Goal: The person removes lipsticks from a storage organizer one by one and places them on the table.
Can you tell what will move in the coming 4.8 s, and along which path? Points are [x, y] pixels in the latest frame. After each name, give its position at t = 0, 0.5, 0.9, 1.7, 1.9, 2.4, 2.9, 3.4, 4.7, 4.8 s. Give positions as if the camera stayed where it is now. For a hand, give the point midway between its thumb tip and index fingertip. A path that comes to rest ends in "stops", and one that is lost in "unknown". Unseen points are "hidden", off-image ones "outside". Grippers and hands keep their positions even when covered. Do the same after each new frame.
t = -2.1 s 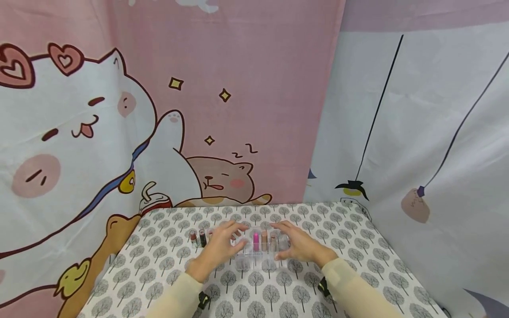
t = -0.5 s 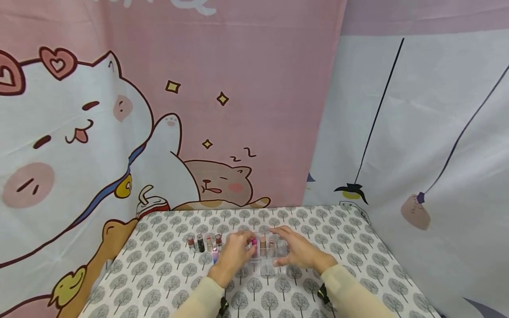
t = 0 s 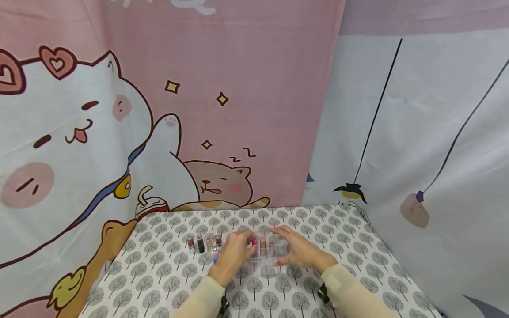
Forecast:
bright pink lipstick: [254, 245] [255, 246] [255, 246] [255, 247] [255, 246] [255, 241] [253, 237] [250, 234] [228, 234] [226, 234]
left hand: [261, 244] [261, 244] [262, 244] [262, 244] [261, 244] [261, 238] [259, 234] [256, 230] [232, 229] [231, 229]

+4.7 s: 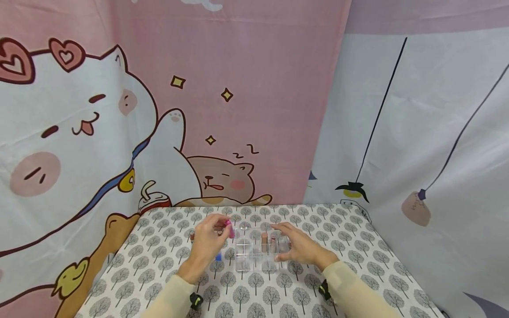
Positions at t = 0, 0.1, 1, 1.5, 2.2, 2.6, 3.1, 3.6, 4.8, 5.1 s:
bright pink lipstick: [231, 229] [229, 229] [212, 233] [209, 242] [209, 251] stops
left hand: [235, 224] [233, 224] [216, 229] [214, 238] [214, 247] [215, 247] [215, 244] [219, 237] [255, 232] [261, 233]

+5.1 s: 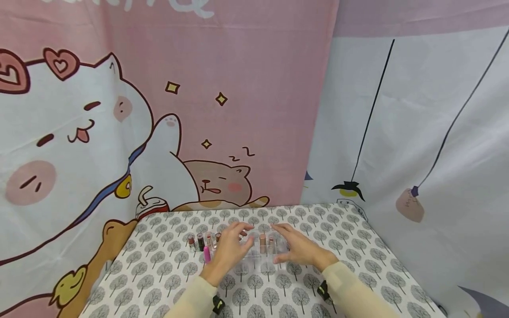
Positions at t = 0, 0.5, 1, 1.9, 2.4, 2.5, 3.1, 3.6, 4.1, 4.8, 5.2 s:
rose gold lipstick: [262, 242] [262, 242] [262, 242] [263, 242] [263, 242] [263, 242] [262, 239] [261, 235] [257, 231] [248, 229] [241, 228]
left hand: [259, 234] [265, 235] [269, 235] [270, 240] [270, 239] [270, 239] [268, 236] [267, 231] [262, 227] [253, 225] [247, 224]

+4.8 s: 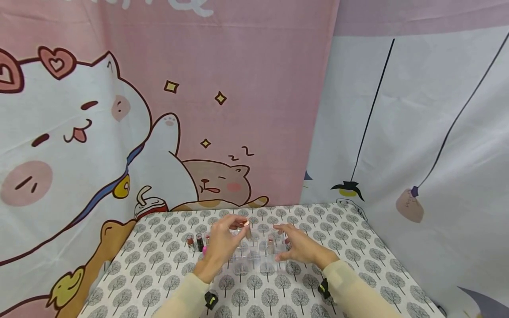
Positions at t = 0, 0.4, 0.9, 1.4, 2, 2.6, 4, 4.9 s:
rose gold lipstick: [247, 230] [240, 229] [233, 231] [223, 232] [213, 234] [204, 235] [195, 248] [197, 253]
left hand: [253, 225] [246, 224] [239, 225] [227, 228] [216, 229] [206, 229] [200, 244] [202, 248]

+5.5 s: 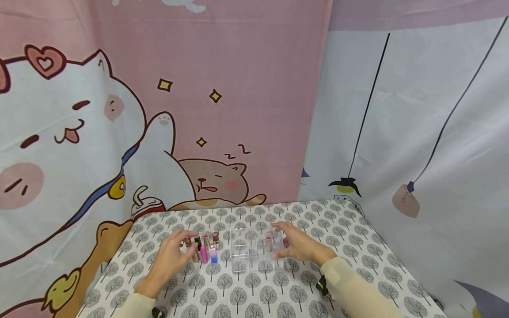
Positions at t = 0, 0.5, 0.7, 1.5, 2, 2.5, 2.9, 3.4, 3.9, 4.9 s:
left hand: [202, 242] [208, 238] [212, 238] [235, 239] [244, 239] [252, 239] [259, 238] [267, 238] [273, 237] [275, 236]

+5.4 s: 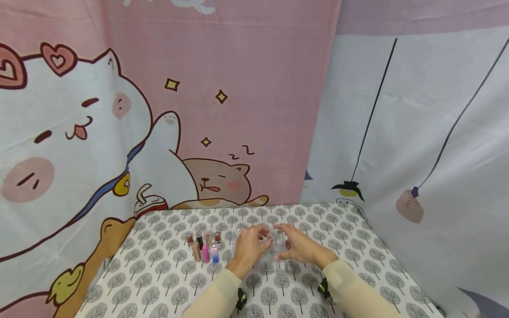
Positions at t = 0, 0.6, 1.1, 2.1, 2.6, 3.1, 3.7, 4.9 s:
pale lipstick with clear cap: [271, 241] [271, 235] [269, 232] [254, 230] [245, 229] [236, 230] [220, 229] [193, 232]
left hand: [276, 237] [276, 231] [275, 226] [260, 224] [251, 223] [241, 223] [226, 223] [197, 225]

